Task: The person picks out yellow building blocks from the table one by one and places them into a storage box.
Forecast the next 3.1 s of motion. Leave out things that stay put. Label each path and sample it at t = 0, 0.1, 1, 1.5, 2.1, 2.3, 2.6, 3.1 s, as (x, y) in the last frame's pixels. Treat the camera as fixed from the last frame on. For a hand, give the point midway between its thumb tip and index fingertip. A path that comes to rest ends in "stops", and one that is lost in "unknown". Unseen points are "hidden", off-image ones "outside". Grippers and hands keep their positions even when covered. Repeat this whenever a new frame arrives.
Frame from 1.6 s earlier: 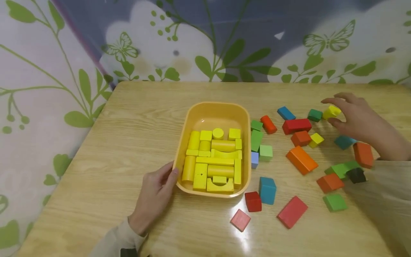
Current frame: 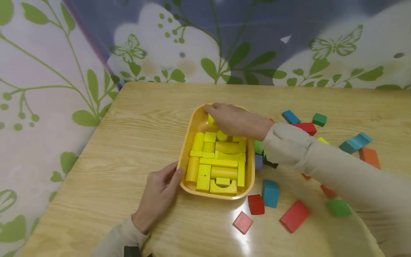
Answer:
small yellow block: (211, 119) (207, 124) (204, 127) stops
right hand: (209, 122) (204, 122) (232, 133) (236, 138) (244, 124) (281, 128) (308, 146) unknown

